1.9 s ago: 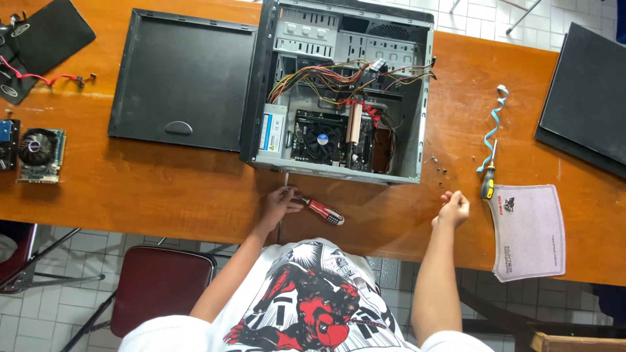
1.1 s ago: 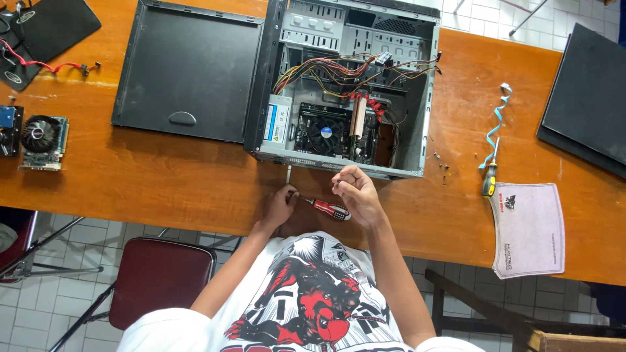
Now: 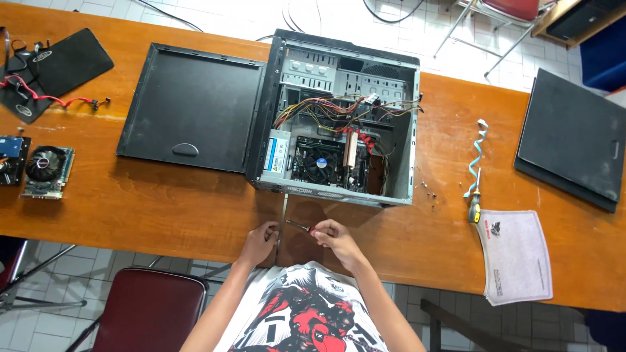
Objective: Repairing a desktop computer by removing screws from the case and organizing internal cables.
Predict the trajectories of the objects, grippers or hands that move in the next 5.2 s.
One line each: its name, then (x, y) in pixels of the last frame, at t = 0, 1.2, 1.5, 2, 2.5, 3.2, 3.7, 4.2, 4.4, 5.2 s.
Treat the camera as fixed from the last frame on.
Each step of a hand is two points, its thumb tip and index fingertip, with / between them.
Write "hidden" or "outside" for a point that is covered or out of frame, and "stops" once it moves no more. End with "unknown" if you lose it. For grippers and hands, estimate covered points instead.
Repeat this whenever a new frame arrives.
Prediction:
red-handled screwdriver: (315, 233) (326, 239) (321, 235) (318, 235) (312, 232) (305, 227) (304, 233) (331, 230) (338, 231) (396, 224)
left hand: (276, 235)/(279, 226) (320, 233)/(322, 222) (314, 233)/(318, 226) (314, 233)/(316, 233) (286, 201)/(291, 207) (282, 196)/(287, 195) (281, 210)/(284, 208) (312, 219)/(316, 226) (326, 222)/(325, 235) (308, 222)/(310, 232)
right hand: (314, 235)/(316, 227) (317, 223)/(317, 219) (312, 229)/(317, 220) (311, 230)/(313, 224) (311, 237)/(314, 226) (301, 230)/(304, 221) (300, 238)/(303, 229) (318, 230)/(318, 219) (324, 229)/(323, 225) (385, 227)/(387, 224)

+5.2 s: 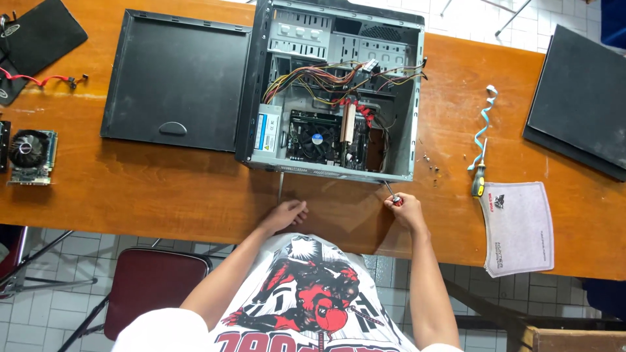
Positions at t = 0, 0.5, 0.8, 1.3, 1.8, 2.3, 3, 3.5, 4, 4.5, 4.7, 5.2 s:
red-handled screwdriver: (396, 199) (428, 195) (442, 172) (435, 155) (435, 205) (345, 222) (302, 218) (304, 220) (293, 216) (273, 215) (262, 221) (254, 212)
left hand: (304, 202)/(307, 212) (297, 205)/(299, 209) (294, 200)/(299, 205) (295, 199)/(300, 204) (310, 207)/(311, 207) (327, 224)/(330, 220) (286, 198)/(291, 195) (285, 195)/(286, 189) (277, 189)/(277, 183) (258, 183)/(254, 179) (256, 178)/(256, 179) (250, 171)/(253, 171)
right hand: (384, 204)/(386, 200) (420, 194)/(423, 192) (432, 169)/(437, 169) (431, 157)/(433, 157) (431, 188)/(437, 191) (327, 222)/(336, 220) (298, 214)/(295, 221) (300, 217)/(298, 224) (287, 210)/(288, 221) (266, 204)/(268, 208) (256, 197)/(259, 200) (248, 190)/(252, 195)

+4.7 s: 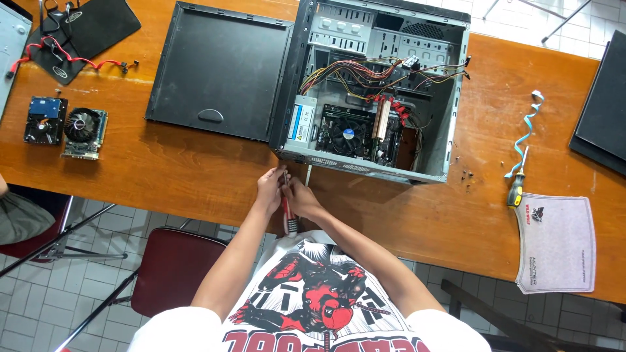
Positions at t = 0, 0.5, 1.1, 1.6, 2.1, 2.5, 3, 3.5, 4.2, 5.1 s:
red-handled screwdriver: (288, 208) (280, 200) (278, 198) (277, 198) (274, 199) (270, 198) (269, 193) stops
left hand: (285, 166)/(285, 167) (280, 159)/(282, 160) (282, 170)/(283, 168) (279, 169)/(281, 167) (282, 168)/(280, 166) (269, 193)/(272, 194) (278, 205)/(265, 198) (276, 204)/(269, 200) (268, 200)/(267, 196) (269, 198)/(265, 188)
right hand: (284, 183)/(287, 187) (277, 176)/(280, 182) (277, 175)/(277, 179) (281, 182)/(281, 180) (275, 186)/(278, 183) (269, 184)/(274, 177) (268, 170)/(272, 173) (268, 169)/(273, 167) stops

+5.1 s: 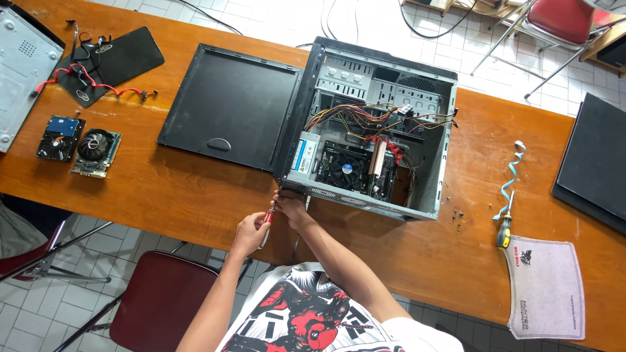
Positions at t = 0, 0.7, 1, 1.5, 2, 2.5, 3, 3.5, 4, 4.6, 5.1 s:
left hand: (269, 224)/(265, 214) (273, 223)/(265, 211) (270, 216)/(269, 213) (275, 219)/(268, 213) (274, 219)/(271, 211) (282, 217)/(278, 208) (277, 212)/(272, 207) (274, 210)/(272, 207) (276, 211)/(272, 207) (273, 206)/(273, 206) (271, 206)/(272, 207)

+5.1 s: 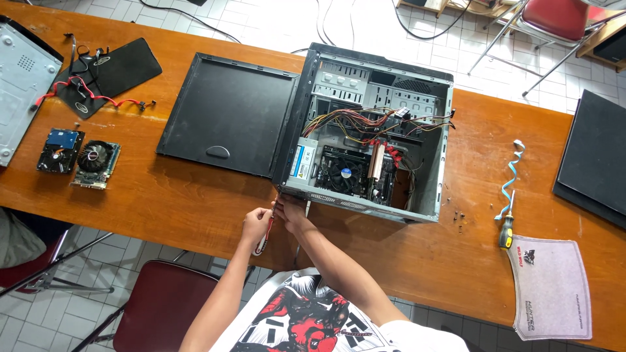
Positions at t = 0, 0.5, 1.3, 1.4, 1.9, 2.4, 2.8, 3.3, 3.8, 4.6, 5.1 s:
red-handled screwdriver: (268, 225) (267, 225) (272, 227) (273, 228) (292, 239) (367, 268) (386, 295) (380, 290) stops
left hand: (272, 211)/(273, 212) (272, 212)/(272, 213) (275, 213)/(277, 211) (276, 212)/(277, 210) (287, 226)/(289, 223) (306, 157)/(306, 149) (315, 167)/(312, 141) (313, 166)/(309, 138) (313, 164)/(307, 138) (316, 158)/(307, 138) (315, 157)/(306, 138)
right hand: (276, 196)/(275, 195) (274, 195)/(275, 196) (280, 197)/(279, 196) (279, 196)/(278, 194) (282, 209)/(280, 204) (354, 236)/(349, 231) (383, 263)/(377, 257) (374, 260)/(369, 256) stops

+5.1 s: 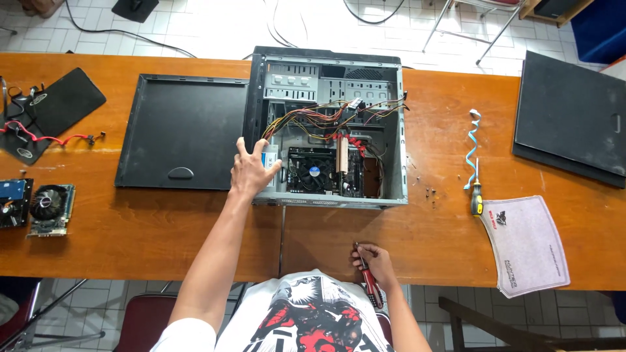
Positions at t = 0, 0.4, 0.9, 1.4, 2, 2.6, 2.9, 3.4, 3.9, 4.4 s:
left hand: (278, 163)/(266, 146) (237, 155)/(224, 144) (259, 207)/(263, 206) (254, 206)/(257, 207) (254, 208)/(254, 206) stops

